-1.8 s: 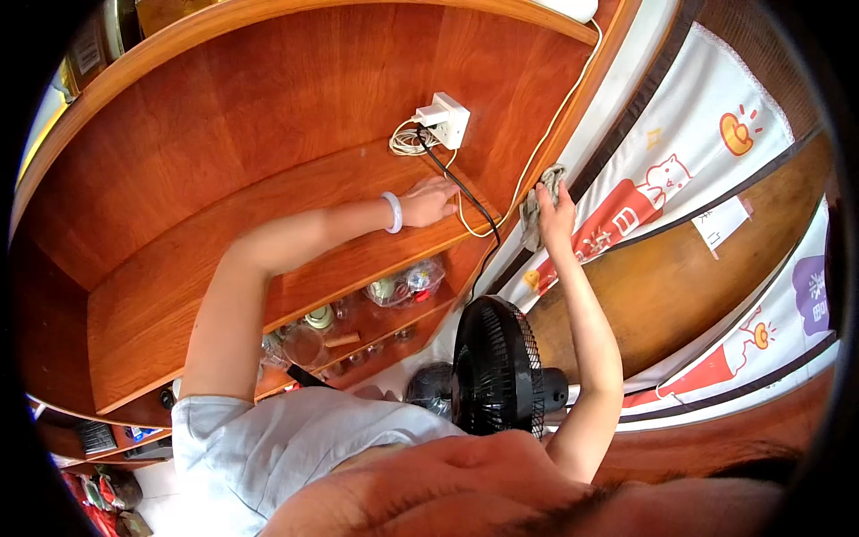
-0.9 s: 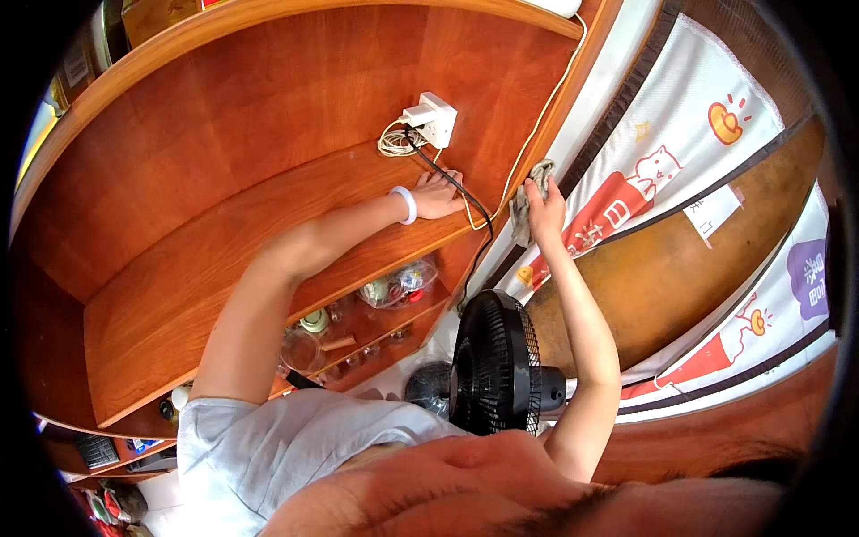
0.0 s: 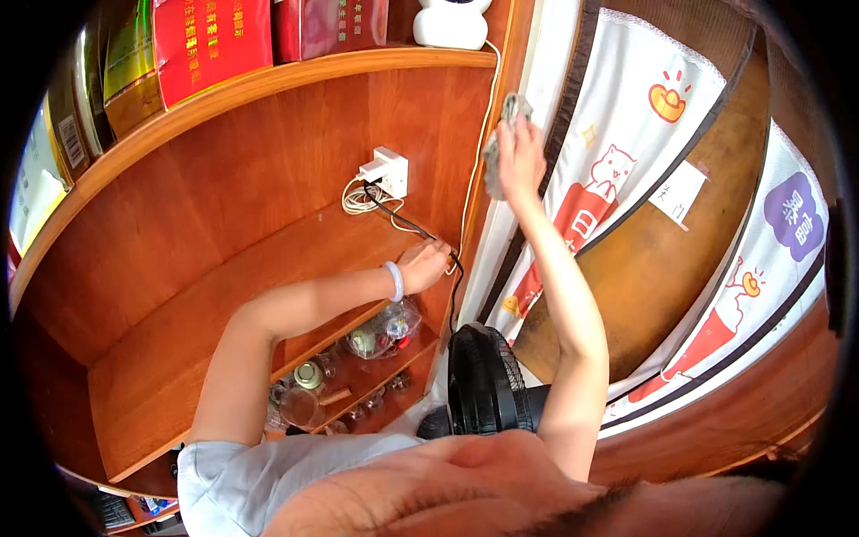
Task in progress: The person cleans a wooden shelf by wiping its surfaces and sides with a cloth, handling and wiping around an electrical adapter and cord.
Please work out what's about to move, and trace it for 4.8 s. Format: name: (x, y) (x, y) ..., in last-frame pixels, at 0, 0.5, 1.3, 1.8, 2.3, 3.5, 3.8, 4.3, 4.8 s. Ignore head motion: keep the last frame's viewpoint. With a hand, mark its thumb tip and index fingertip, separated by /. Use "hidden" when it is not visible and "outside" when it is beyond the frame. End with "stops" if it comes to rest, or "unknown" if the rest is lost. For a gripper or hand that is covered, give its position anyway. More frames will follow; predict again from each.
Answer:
gray-green cloth: (503, 142) (514, 82) outside outside outside (467, 288) (466, 324) (428, 303) (355, 352)
left hand: (443, 264)/(442, 255) (425, 279)/(447, 254) (422, 280)/(446, 255) (426, 280)/(446, 256) (428, 281)/(447, 256) (427, 275)/(447, 254) (428, 276)/(448, 254) (364, 250)/(370, 249) (371, 387)/(340, 327)
right hand: (504, 129)/(518, 115) (523, 49)/(528, 47) outside outside outside (474, 258)/(478, 254) (461, 301)/(466, 300) (423, 283)/(429, 277) (353, 335)/(352, 322)

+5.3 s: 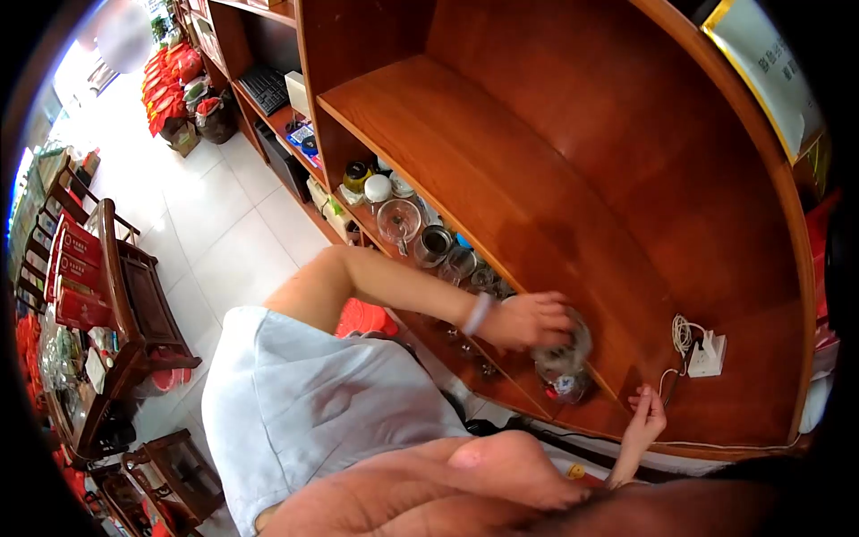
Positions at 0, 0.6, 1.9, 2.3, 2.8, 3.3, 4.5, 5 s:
gray-green cloth: (564, 349) (341, 98) (422, 283) (433, 284) (411, 280) (400, 296) (444, 107) (463, 70)
left hand: (543, 346)/(566, 341) (342, 95)/(342, 81) (418, 289)/(431, 276) (427, 291)/(442, 273) (412, 288)/(423, 273) (400, 302)/(415, 286) (352, 185)/(351, 156) (381, 163)/(382, 139)
right hand: (649, 391)/(643, 385) (638, 369)/(636, 368) (668, 302)/(671, 303) (673, 313)/(672, 313) (671, 317)/(674, 319) (644, 252)/(650, 251) (449, 129)/(454, 95) (465, 76)/(450, 66)

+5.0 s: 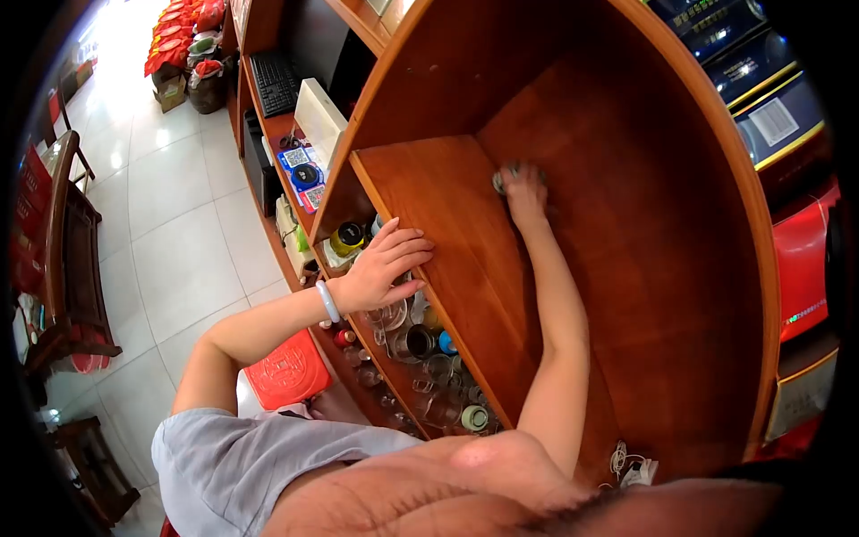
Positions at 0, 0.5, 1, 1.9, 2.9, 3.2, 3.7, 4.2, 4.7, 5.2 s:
gray-green cloth: (517, 179) (584, 276) (512, 407) (215, 430) (100, 339) (111, 333) (112, 328) (116, 329) (133, 341) (130, 355)
left hand: (418, 282)/(429, 256) (414, 277)/(431, 254) (396, 299)/(411, 269) (207, 447)/(211, 415) (89, 313)/(105, 320) (102, 309)/(114, 312) (104, 305)/(116, 309) (110, 304)/(123, 312) (129, 315)/(142, 324) (123, 328)/(137, 338)
right hand: (516, 186)/(505, 168) (584, 287)/(596, 262) (507, 424)/(533, 392) (212, 424)/(219, 406) (264, 492)/(264, 499) (253, 474)/(254, 476) (259, 472)/(260, 473) (247, 464)/(250, 463) (285, 467)/(286, 467) (507, 449)/(553, 445)

